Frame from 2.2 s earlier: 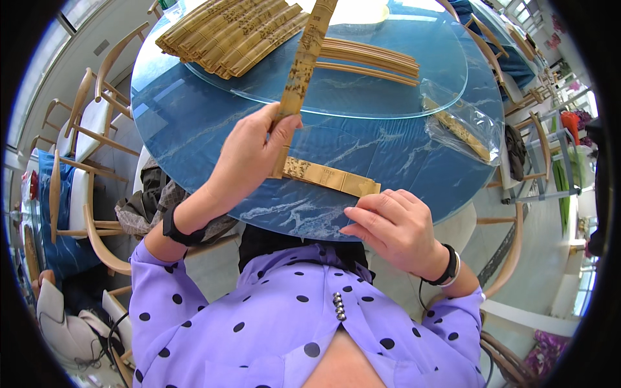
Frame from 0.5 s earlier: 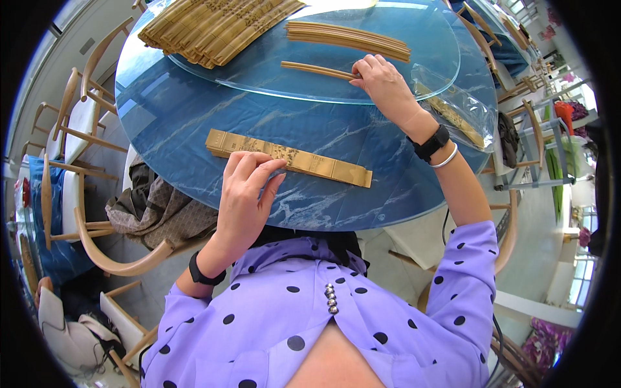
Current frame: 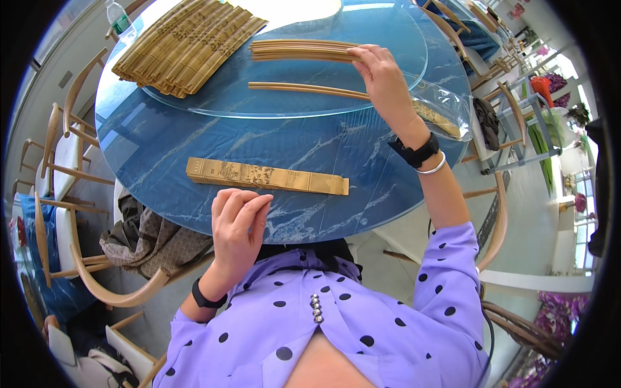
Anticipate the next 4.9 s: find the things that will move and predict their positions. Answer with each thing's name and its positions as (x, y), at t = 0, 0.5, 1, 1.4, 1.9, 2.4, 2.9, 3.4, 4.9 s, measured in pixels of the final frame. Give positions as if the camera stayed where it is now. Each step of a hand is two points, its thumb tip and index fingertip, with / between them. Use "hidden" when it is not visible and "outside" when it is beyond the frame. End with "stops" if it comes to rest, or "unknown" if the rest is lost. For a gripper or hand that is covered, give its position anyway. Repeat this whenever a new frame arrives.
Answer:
wooden chopstick: (314, 87) (318, 87) (320, 26) (359, 78) (321, 89) (301, 86) (299, 90) (314, 246) (353, 190)
wooden chopstick: (314, 90) (314, 90) (314, 90) (314, 90) (314, 90) (301, 89) (298, 97) (314, 251) (351, 193)
left hand: (267, 205)/(268, 197) (264, 203)/(265, 196) (260, 133)/(257, 116) (341, 99)/(327, 118) (276, 77)/(267, 71) (275, 85)/(268, 73) (272, 91)/(266, 84) (254, 240)/(268, 242) (289, 196)/(294, 175)
right hand: (352, 60)/(352, 52) (314, 80)/(317, 76) (338, 41)/(341, 34) (388, 42)/(384, 36) (358, 88)/(366, 73) (325, 91)/(328, 85) (327, 90)/(327, 85) (318, 256)/(333, 245) (340, 201)/(349, 202)

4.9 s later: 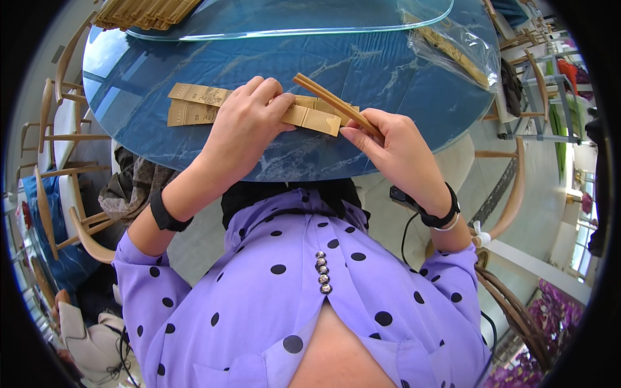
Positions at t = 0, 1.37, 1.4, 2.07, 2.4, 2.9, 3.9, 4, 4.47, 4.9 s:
gold paper chopstick sleeve: (243, 103) (222, 132) (222, 130) (222, 133) (222, 136) (228, 118) (219, 112) (219, 112) (219, 106) (234, 84)
wooden chopstick: (363, 119) (344, 130) (344, 130) (339, 130) (341, 128) (351, 126) (374, 145) (371, 145) (372, 144) (363, 134)
wooden chopstick: (359, 122) (331, 135) (331, 135) (329, 135) (330, 133) (339, 132) (368, 149) (365, 149) (367, 149) (355, 138)
left hand: (286, 127)/(290, 102) (306, 195)/(297, 139) (307, 196)/(298, 140) (310, 177)/(289, 149) (300, 154)/(295, 142) (304, 155)/(317, 126) (290, 137)/(296, 102) (290, 138)/(297, 104) (291, 138)/(290, 107) (266, 154)/(242, 108)
right hand: (347, 132)/(358, 136) (316, 167)/(306, 156) (317, 169)/(307, 157) (311, 166)/(316, 164) (314, 159)/(310, 154) (316, 154)/(319, 151) (356, 154)/(376, 144) (353, 157)/(375, 152) (349, 153)/(383, 160) (344, 142)/(371, 150)

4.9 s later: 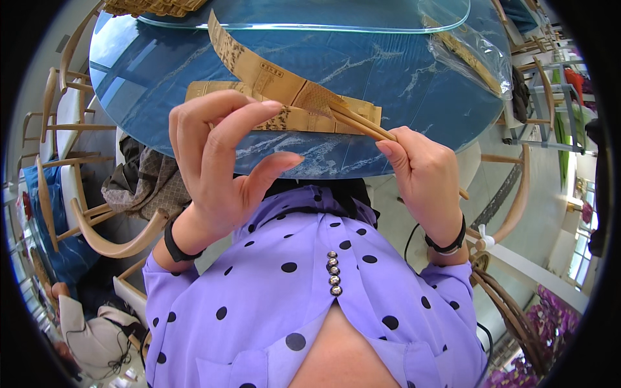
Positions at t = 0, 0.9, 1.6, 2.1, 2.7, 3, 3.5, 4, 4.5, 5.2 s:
gold paper chopstick sleeve: (260, 76) (224, 96) (208, 90) (217, 76) (207, 85) (207, 80) (219, 83) (216, 85) (226, 86) (218, 100)
wooden chopstick: (388, 135) (330, 149) (329, 146) (327, 136) (320, 141) (321, 136) (329, 137) (327, 137) (335, 142) (333, 150)
wooden chopstick: (385, 140) (327, 154) (326, 152) (325, 141) (317, 146) (318, 141) (327, 143) (325, 143) (332, 147) (331, 156)
left hand: (298, 152)/(275, 102) (262, 112)/(298, 118) (262, 114)/(294, 116) (270, 114)/(287, 132) (247, 101)/(286, 98) (241, 99)/(288, 102) (248, 106)/(283, 115) (234, 92)/(275, 97) (252, 97)/(277, 121) (225, 102)/(272, 109)
right hand: (371, 143)/(394, 151) (324, 165)/(334, 147) (374, 192)/(379, 183) (377, 189)/(380, 181) (366, 187)/(373, 177) (367, 182)/(374, 168) (370, 181)/(376, 167) (366, 180)/(373, 163) (364, 178)/(372, 159) (355, 182)/(361, 160)

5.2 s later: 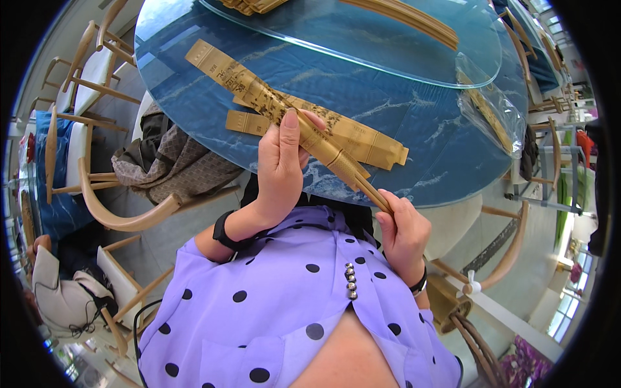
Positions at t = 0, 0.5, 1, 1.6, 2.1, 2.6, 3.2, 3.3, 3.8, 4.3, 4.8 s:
gold paper chopstick sleeve: (277, 109) (255, 103) (273, 105) (287, 112) (297, 108) (309, 114) (300, 125) (304, 114) (300, 119) (307, 117) (315, 118)
wooden chopstick: (361, 178) (349, 164) (362, 171) (376, 185) (383, 185) (390, 200) hidden hidden hidden hidden hidden
wooden chopstick: (358, 183) (347, 170) (359, 176) (373, 189) (379, 190) (386, 203) hidden hidden hidden hidden hidden
left hand: (285, 112)/(322, 130) (258, 104)/(297, 114) (281, 111)/(318, 123) (303, 118)/(336, 134) (310, 120)/(322, 140) (322, 134)/(329, 157) (300, 116)/(328, 127) (301, 113)/(331, 126) (300, 110)/(321, 130) (309, 120)/(325, 138) (322, 126)/(330, 148)
right hand: (374, 210)/(383, 192) (384, 201)/(394, 181) (390, 203)/(393, 186) (388, 207)/(390, 192) (388, 205)/(390, 192) (384, 208)/(389, 194) (375, 212)/(383, 197) (362, 214)/(371, 199) (356, 225)/(358, 215) (355, 226)/(351, 215) (353, 227)/(347, 219)

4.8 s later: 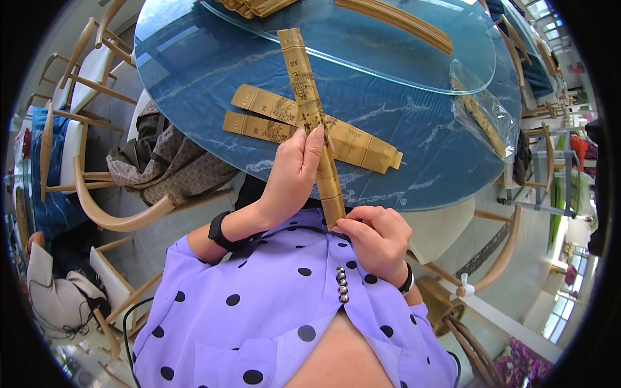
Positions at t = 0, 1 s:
gold paper chopstick sleeve: (312, 121) outside
left hand: (319, 128)/(326, 151) outside
right hand: (347, 229)/(342, 220) (398, 102)/(406, 101)

